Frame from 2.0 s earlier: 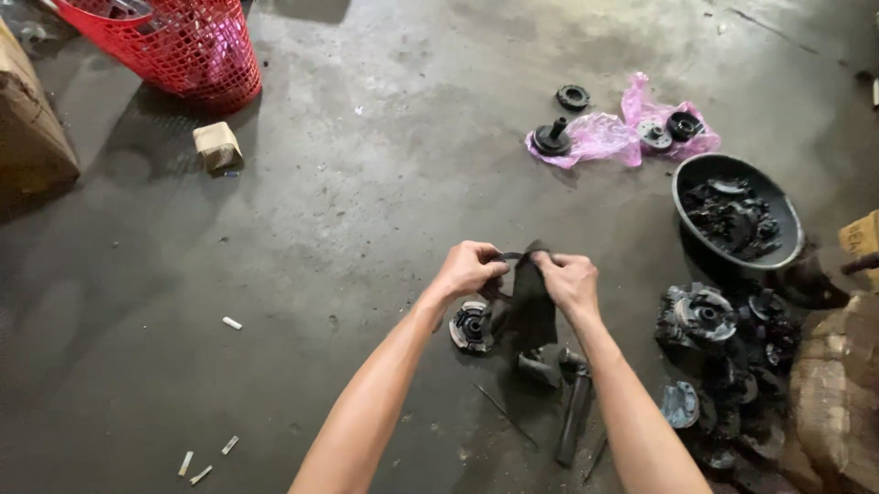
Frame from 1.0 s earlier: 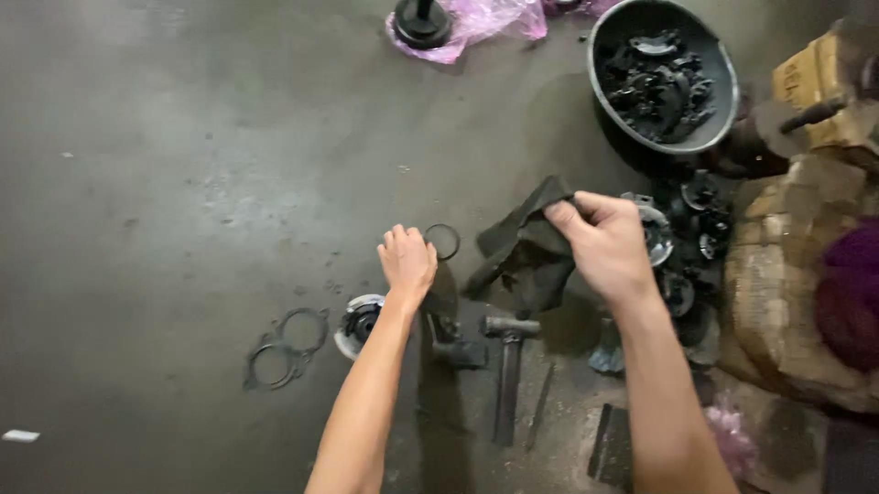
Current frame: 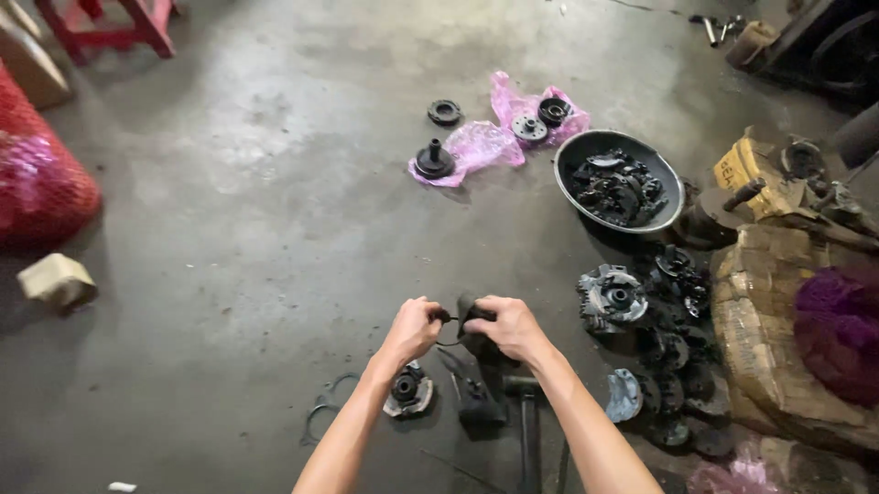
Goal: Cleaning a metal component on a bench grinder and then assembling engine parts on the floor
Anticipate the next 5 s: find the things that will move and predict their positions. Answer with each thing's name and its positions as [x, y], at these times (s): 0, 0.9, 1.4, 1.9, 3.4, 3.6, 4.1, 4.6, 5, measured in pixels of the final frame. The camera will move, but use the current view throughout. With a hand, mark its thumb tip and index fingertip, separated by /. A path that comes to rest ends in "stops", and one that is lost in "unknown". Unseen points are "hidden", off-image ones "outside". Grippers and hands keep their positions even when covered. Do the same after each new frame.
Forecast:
dark cleaning rag: [478, 329] [444, 335] [446, 338] [442, 334] outside outside hidden hidden hidden
thin black ring: [448, 331] [421, 322] [428, 335] [424, 302] [411, 287] [409, 301] [472, 330] [451, 321] [439, 316]
left hand: [439, 321]/[445, 324] [404, 297]/[408, 293] [416, 312]/[413, 299] [408, 294]/[409, 287] [379, 291]/[377, 289] [379, 309]/[379, 304] [458, 322]/[460, 321] [327, 370]/[320, 364] [322, 427]/[312, 421]
right hand: [468, 327]/[474, 316] [446, 294]/[448, 303] [458, 305]/[457, 305] [452, 285]/[451, 293] outside outside [569, 336]/[562, 306] [421, 322]/[424, 322] [438, 338]/[443, 326]

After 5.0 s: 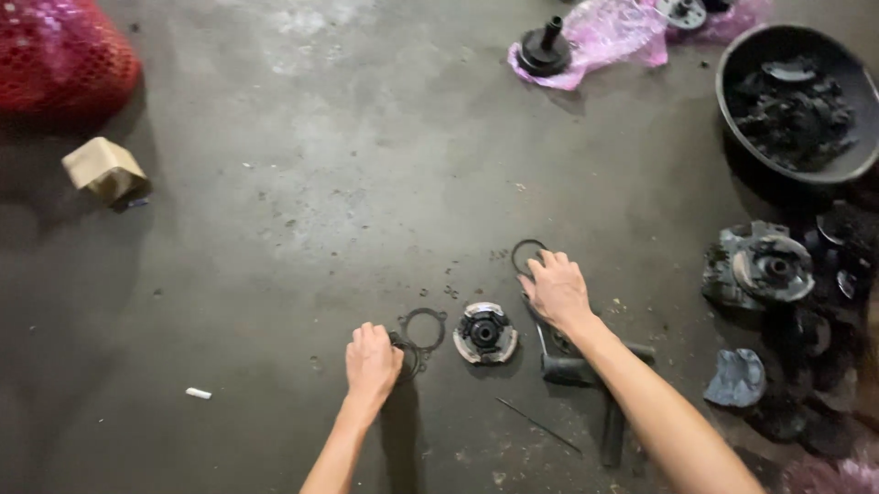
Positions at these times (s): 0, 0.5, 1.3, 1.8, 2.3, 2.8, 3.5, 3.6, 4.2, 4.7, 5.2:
thin black ring: [530, 258] [531, 261] [531, 261] [531, 261] [531, 261] [531, 261] [531, 261] [531, 261] [530, 266] [519, 289] [483, 340]
three-tabbed metal ring plate: [402, 357] [484, 345] [485, 338] [487, 342] [486, 342] [486, 341] [486, 341] [486, 341] hidden hidden hidden
dark metal pliers: [543, 325] [543, 325] [543, 325] [541, 320] [562, 332] [546, 328] [553, 313] [559, 319] stops
left hand: [391, 352]/[381, 345] [463, 343]/[457, 340] [465, 341]/[454, 339] [472, 353]/[456, 351] [474, 349]/[454, 349] [476, 349]/[454, 349] [464, 347]/[454, 348] [448, 344]/[444, 343] [402, 332]/[397, 324] [408, 325]/[402, 316] [411, 323]/[402, 311]
right hand: [524, 282]/[530, 267] [509, 340]/[503, 344] [506, 333]/[519, 335] [545, 342]/[562, 337] [550, 324]/[546, 324] [528, 312]/[518, 321] [546, 316]/[568, 312] [550, 304]/[566, 295] [546, 258]/[555, 253] [535, 292]/[535, 296] [500, 357]/[496, 357]

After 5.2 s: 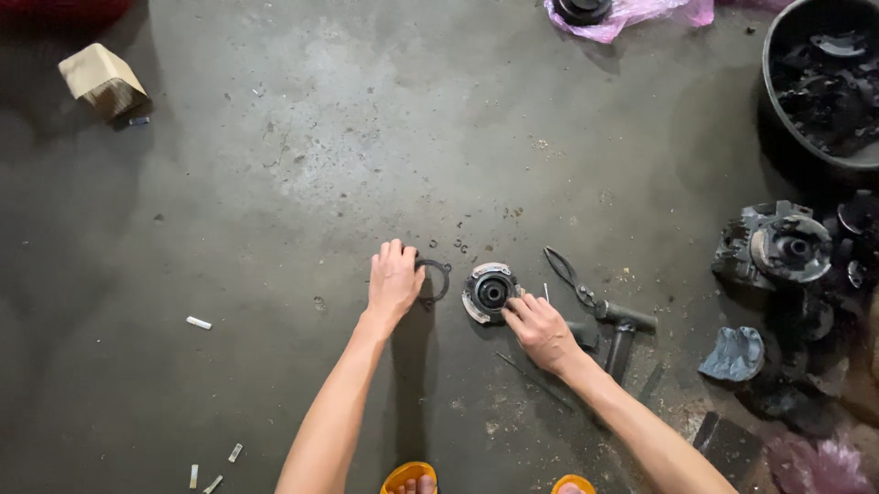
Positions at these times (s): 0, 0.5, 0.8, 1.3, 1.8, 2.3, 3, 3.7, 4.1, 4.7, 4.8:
three-tabbed metal ring plate: [429, 280] [428, 280] [435, 286] [492, 335] [491, 303] [492, 297] stops
dark metal pliers: [570, 279] [570, 279] [570, 279] [570, 279] [570, 279] [570, 279] [570, 279] [569, 275] [604, 261] [531, 302] [516, 303]
small black retaining clip: [433, 243] [433, 243] [433, 243] [433, 243] [433, 243] [433, 243] [433, 243] hidden hidden [422, 259] [439, 266]
left hand: [419, 273]/[411, 260] [416, 269]/[410, 261] [417, 282]/[415, 272] [479, 335]/[477, 329] [469, 303]/[458, 297] [476, 302]/[462, 299] [477, 302]/[462, 301] [426, 243]/[435, 242] [419, 246]/[423, 243] [427, 268]/[423, 264] [440, 273]/[437, 267]
right hand: [510, 311]/[505, 311] [517, 305]/[513, 299] [510, 308]/[506, 300] [523, 307]/[522, 301] [514, 290]/[510, 286] [513, 298]/[522, 286] [510, 293]/[516, 283] [576, 300]/[595, 285] [591, 261]/[602, 252] [523, 309]/[517, 323] [513, 316]/[506, 335]

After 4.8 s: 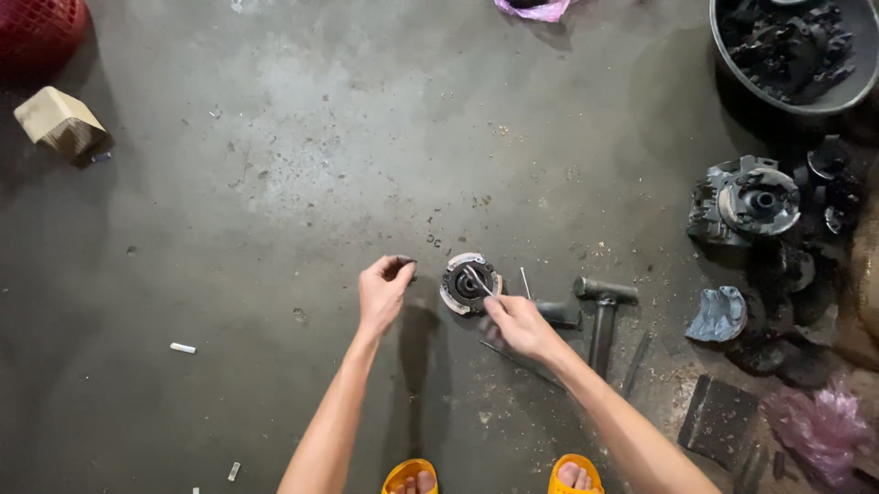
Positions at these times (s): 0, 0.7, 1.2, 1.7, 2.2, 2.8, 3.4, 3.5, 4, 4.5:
dark metal pliers: [485, 290] [460, 300] [470, 309] [496, 273] [493, 275] [506, 265] [528, 279] [531, 278] [531, 263] [488, 306]
small black retaining clip: [411, 263] [443, 283] [457, 295] hidden hidden hidden hidden hidden hidden hidden
left hand: [412, 270]/[409, 265] [446, 287]/[445, 285] [458, 299]/[458, 297] [469, 306]/[462, 303] [475, 308]/[467, 305] [474, 316]/[470, 297] [435, 272]/[435, 234] [418, 247]/[425, 234] [418, 250]/[415, 245] [414, 252]/[410, 245]
right hand: [488, 302]/[484, 323] [461, 312]/[474, 332] [478, 320]/[482, 346] [484, 302]/[504, 297] [480, 303]/[499, 300] [491, 286]/[511, 296] [514, 298]/[535, 307] [514, 297]/[532, 309] [525, 277]/[518, 294] [490, 314]/[485, 336]

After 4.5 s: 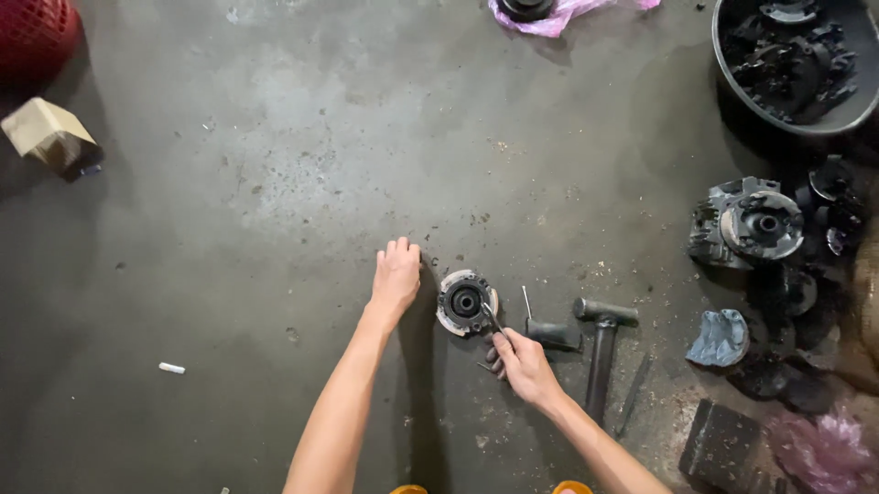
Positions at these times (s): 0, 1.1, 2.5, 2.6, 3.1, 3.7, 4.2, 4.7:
dark metal pliers: [494, 325] [476, 309] [499, 284] [499, 281] [498, 281] [521, 329] [501, 363] [636, 283]
left hand: [418, 267]/[415, 259] [463, 301]/[462, 300] [480, 320]/[474, 320] [481, 321]/[475, 321] [482, 322]/[477, 323] [475, 330]/[475, 317] stops
right hand: [496, 333]/[491, 356] [476, 319]/[487, 347] [481, 321]/[506, 309] [481, 321]/[506, 308] [479, 324]/[505, 310] [514, 344]/[525, 360] [514, 388]/[501, 359] [636, 325]/[621, 273]

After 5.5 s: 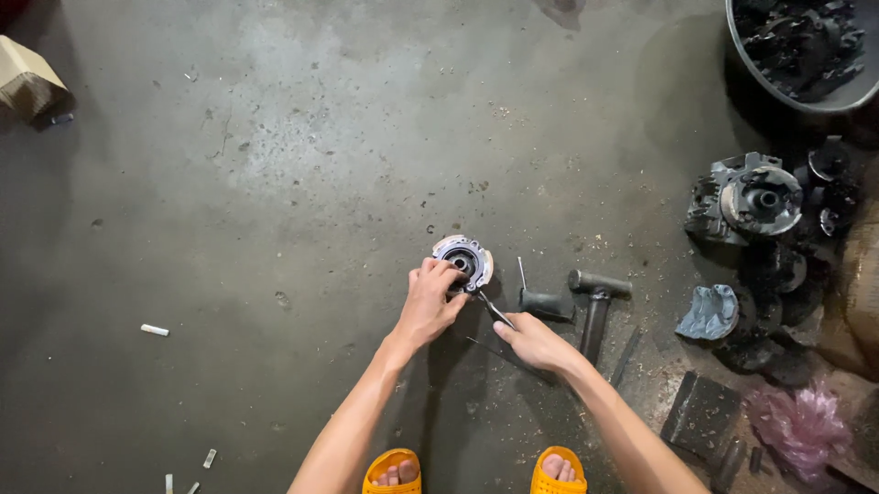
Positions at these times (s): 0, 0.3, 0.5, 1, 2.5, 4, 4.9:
dark metal pliers: [496, 313] [490, 309] [495, 308] [493, 309] [489, 314] [468, 268] [464, 266]
small black retaining clip: [430, 228] [430, 228] [430, 228] [430, 228] [430, 228] [435, 240] [449, 250]
left hand: [467, 298]/[467, 282] [467, 298]/[467, 284] [467, 299]/[467, 284] [466, 300]/[467, 285] [470, 297]/[465, 289] [438, 247]/[437, 229] [450, 260]/[451, 257]
right hand: [501, 330]/[500, 340] [494, 323]/[497, 334] [496, 320]/[497, 327] [495, 326]/[498, 322] [487, 325]/[493, 336] [465, 285]/[462, 314] [468, 280]/[474, 308]

